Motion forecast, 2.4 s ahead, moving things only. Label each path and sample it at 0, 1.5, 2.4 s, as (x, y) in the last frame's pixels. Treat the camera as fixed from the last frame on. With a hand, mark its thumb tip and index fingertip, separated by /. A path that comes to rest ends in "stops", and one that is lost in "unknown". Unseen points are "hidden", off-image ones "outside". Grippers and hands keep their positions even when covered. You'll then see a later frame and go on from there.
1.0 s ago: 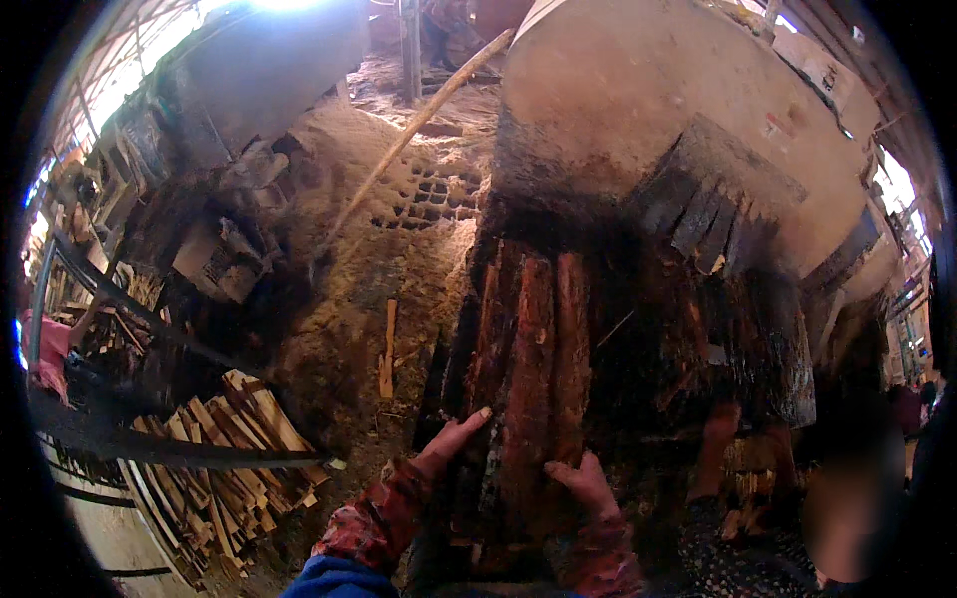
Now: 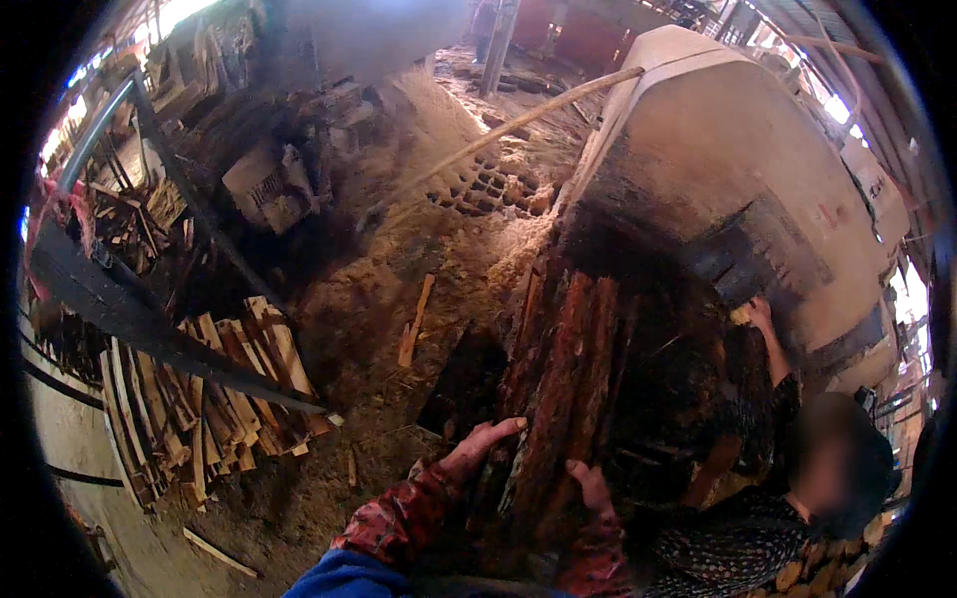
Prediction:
bundle of bark-covered wood slabs: (553, 404) (424, 486) outside
left hand: (504, 422)/(523, 425) (391, 495)/(413, 487) outside
right hand: (567, 465)/(557, 457) (453, 471)/(450, 487) outside/(302, 594)

